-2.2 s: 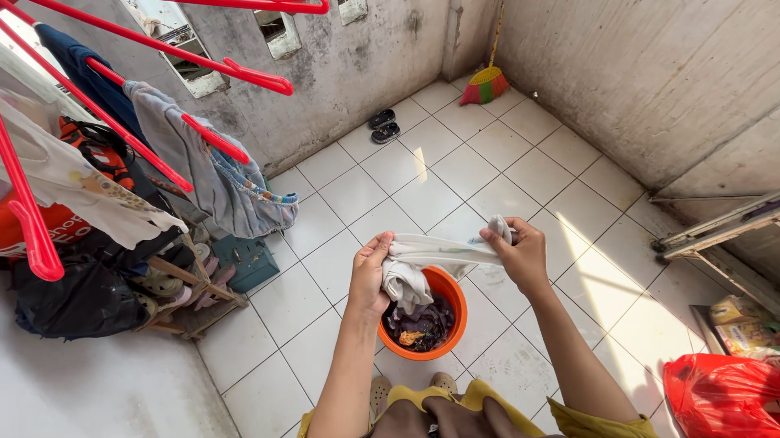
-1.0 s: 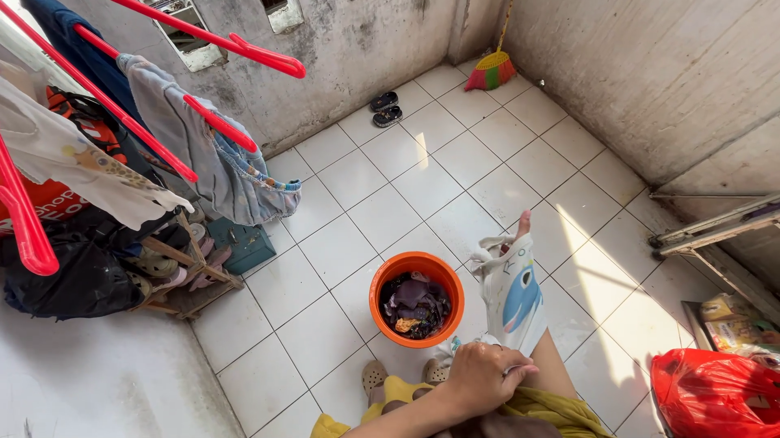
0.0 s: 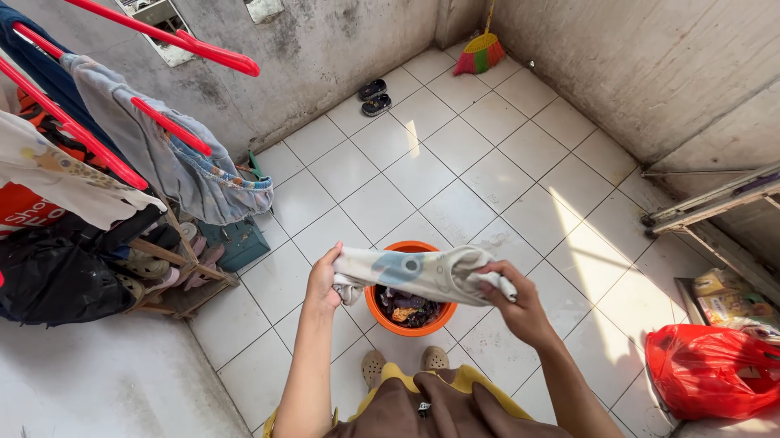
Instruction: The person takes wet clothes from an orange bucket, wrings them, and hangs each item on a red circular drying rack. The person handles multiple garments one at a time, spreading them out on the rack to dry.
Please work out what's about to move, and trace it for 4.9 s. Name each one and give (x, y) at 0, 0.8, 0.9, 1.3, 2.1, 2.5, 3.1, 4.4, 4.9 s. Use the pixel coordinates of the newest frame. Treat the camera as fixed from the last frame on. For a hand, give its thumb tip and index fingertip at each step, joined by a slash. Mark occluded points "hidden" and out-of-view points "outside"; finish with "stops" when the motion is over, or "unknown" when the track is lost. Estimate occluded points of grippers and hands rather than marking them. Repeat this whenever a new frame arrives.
white tank top with blue cartoon print: (420, 270) (472, 245) (470, 243) (410, 254) (237, 326) (62, 381) (14, 201) (188, 68) (188, 68)
small white undershirt with teal motif: (347, 290) (492, 332) (468, 318) (373, 336) outside outside outside outside (274, 312)
red circular drying rack: (97, 73) (97, 73) (97, 73) (97, 73) (97, 73) (97, 73) outside (3, 28) (3, 28)
left hand: (344, 248)/(350, 253) (484, 276)/(485, 278) (460, 281)/(461, 277) (349, 301)/(355, 300) outside outside outside outside (263, 284)/(252, 289)
right hand: (476, 285)/(475, 273) (496, 226)/(498, 215) (512, 228)/(520, 217) (492, 225)/(484, 217) (200, 276)/(185, 267) outside outside outside (283, 282)/(282, 291)

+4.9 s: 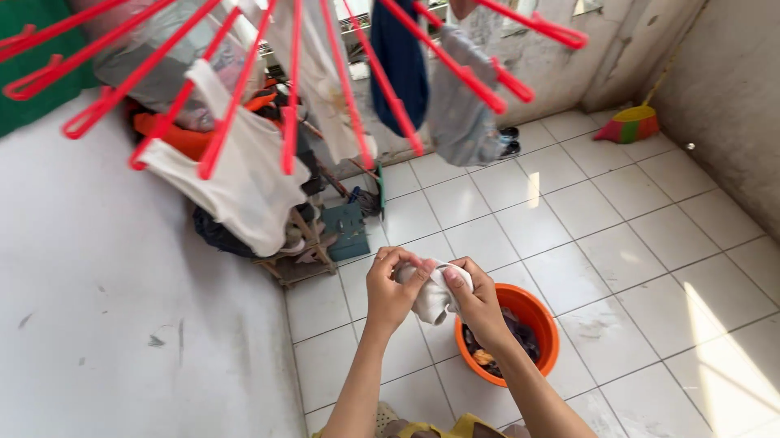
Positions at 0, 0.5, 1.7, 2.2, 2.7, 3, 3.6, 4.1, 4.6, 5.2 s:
small white undershirt with teal motif: (433, 292) (662, 294) (758, 46) outside outside (559, 71) (507, 93) (477, 93) (501, 52) outside
left hand: (435, 263)/(420, 266) (646, 275)/(649, 283) (710, 71)/(706, 73) outside outside (593, 21)/(563, 9) (508, 120)/(508, 124) (505, 56)/(502, 57) (495, 86)/(479, 105) outside/(556, 3)
right hand: (448, 269)/(441, 277) (668, 301)/(659, 281) outside outside (611, 57)/(609, 66) (526, 94)/(528, 106) (508, 67)/(491, 78) (458, 107)/(450, 111) (512, 22)/(509, 28) outside

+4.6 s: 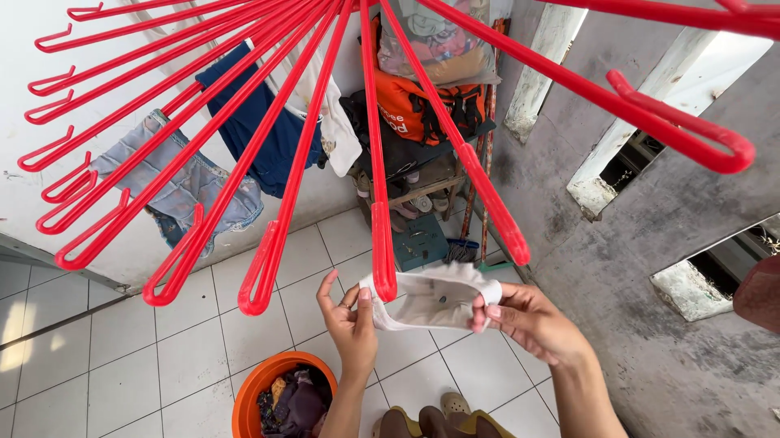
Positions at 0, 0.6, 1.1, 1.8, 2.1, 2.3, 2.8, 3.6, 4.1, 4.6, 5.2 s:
small white undershirt with teal motif: (429, 299) (444, 268) (471, 264) (481, 291) (461, 300) (480, 294) (437, 297) outside outside (575, 7) (544, 80)
red circular drying rack: (360, 18) (360, 18) (360, 18) (360, 18) (360, 18) (360, 18) (360, 18) (360, 18) (360, 18) outside outside
left hand: (362, 292)/(339, 275) (416, 307)/(380, 326) (493, 324)/(457, 225) (498, 317)/(495, 320) (426, 295)/(462, 289) (471, 359)/(470, 327) (467, 321)/(471, 305) outside outside (652, 21)/outside (652, 51)/(618, 36)
right hand: (488, 312)/(473, 306) (500, 240)/(500, 257) (463, 272)/(473, 179) (464, 257)/(439, 217) (477, 237)/(440, 224) (553, 265)/(466, 214) (445, 253)/(444, 258) outside outside outside (460, 14)/outside

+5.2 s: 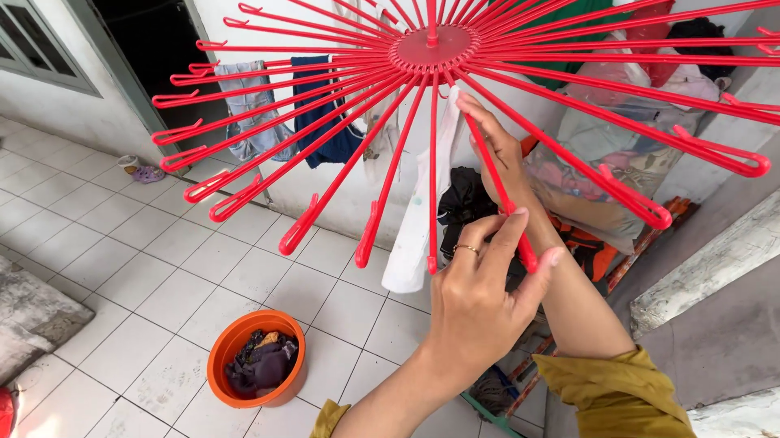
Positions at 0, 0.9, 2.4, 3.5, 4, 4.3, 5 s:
purple bra: (271, 365) (271, 365) (260, 365) (255, 333) (262, 332) (262, 340) (228, 318)
left hand: (556, 251)/(521, 213) (204, 369)/(206, 360) (230, 358)/(264, 359) (239, 324)/(247, 316) (254, 321)/(261, 323) (265, 337)/(262, 345) (187, 316)/(203, 306)
right hand: (469, 133)/(458, 102) (294, 329)/(294, 314) (265, 365)/(262, 362) (227, 305)/(223, 309) (230, 325)/(229, 320) (235, 336)/(234, 331) (207, 300)/(197, 296)

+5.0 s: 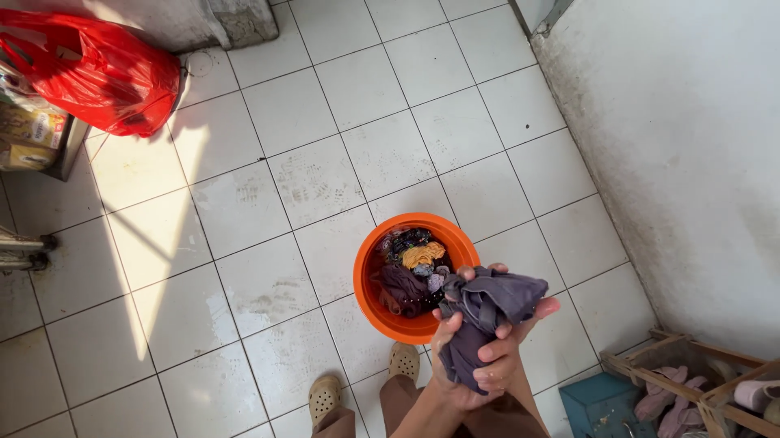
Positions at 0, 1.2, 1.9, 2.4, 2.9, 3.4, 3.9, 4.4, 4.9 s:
purple bra: (485, 319) outside hidden hidden hidden hidden hidden hidden hidden
left hand: (456, 314)/(500, 334) (467, 368)/(485, 349) outside unknown
right hand: (506, 318)/(479, 264) outside outside unknown

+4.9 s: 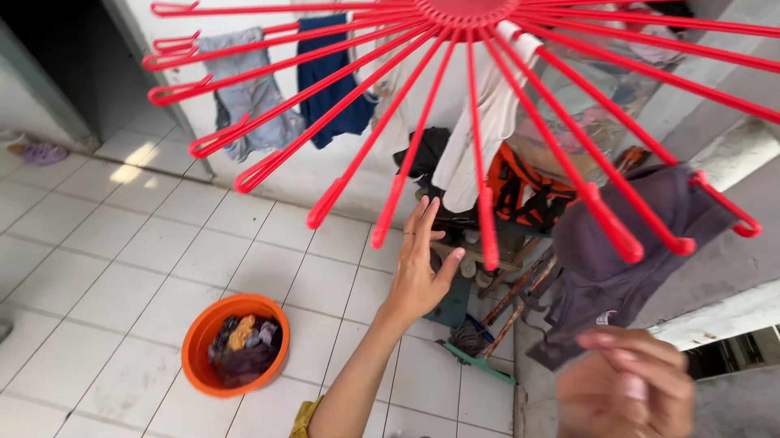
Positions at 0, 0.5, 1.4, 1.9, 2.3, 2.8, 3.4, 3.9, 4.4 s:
bunch of orange and black patterned garments: (238, 332) (238, 332) (238, 332) (241, 370) (240, 353) (230, 351) (195, 310) (181, 306) (194, 308)
left hand: (460, 250)/(437, 203) (195, 348)/(183, 335) (183, 361)/(181, 360) (193, 360)/(193, 359) (198, 359)/(202, 360) (235, 340)/(234, 344) (187, 300)/(201, 299) (194, 301)/(196, 307) (212, 304)/(206, 316)
right hand: (641, 379)/(620, 362) (261, 320)/(253, 319) (247, 340)/(244, 334) (251, 369)/(243, 370) (242, 342)/(241, 340) (242, 354)/(234, 358) (195, 278)/(189, 289) (156, 312)/(168, 296) (162, 295)/(183, 304)

